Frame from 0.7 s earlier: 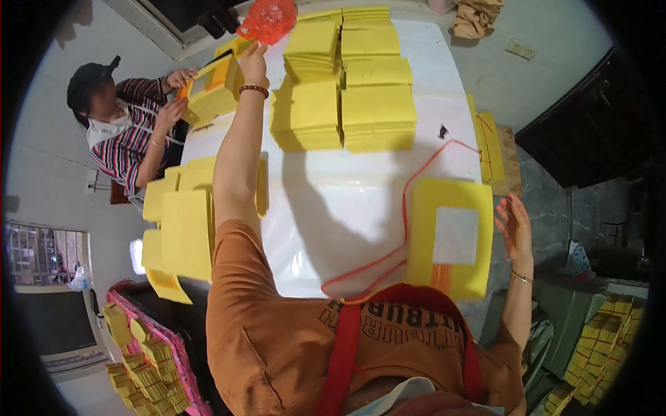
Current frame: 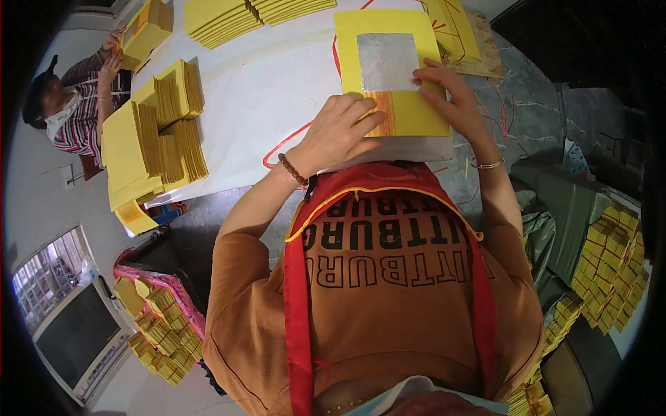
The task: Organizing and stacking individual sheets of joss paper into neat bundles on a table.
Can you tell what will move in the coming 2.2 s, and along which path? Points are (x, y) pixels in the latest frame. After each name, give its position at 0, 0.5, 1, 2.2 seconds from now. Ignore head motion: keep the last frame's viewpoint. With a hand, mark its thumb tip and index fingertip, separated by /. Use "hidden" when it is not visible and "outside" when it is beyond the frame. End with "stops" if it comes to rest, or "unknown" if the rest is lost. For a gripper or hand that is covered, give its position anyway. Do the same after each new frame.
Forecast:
left hand: (378, 137)/(381, 116) (375, 123)/(373, 117) (367, 110)/(368, 111) (341, 105)/(371, 87)
right hand: (426, 92)/(419, 74) (425, 87)/(418, 85) (439, 81)/(419, 84) (435, 99)/(426, 86)

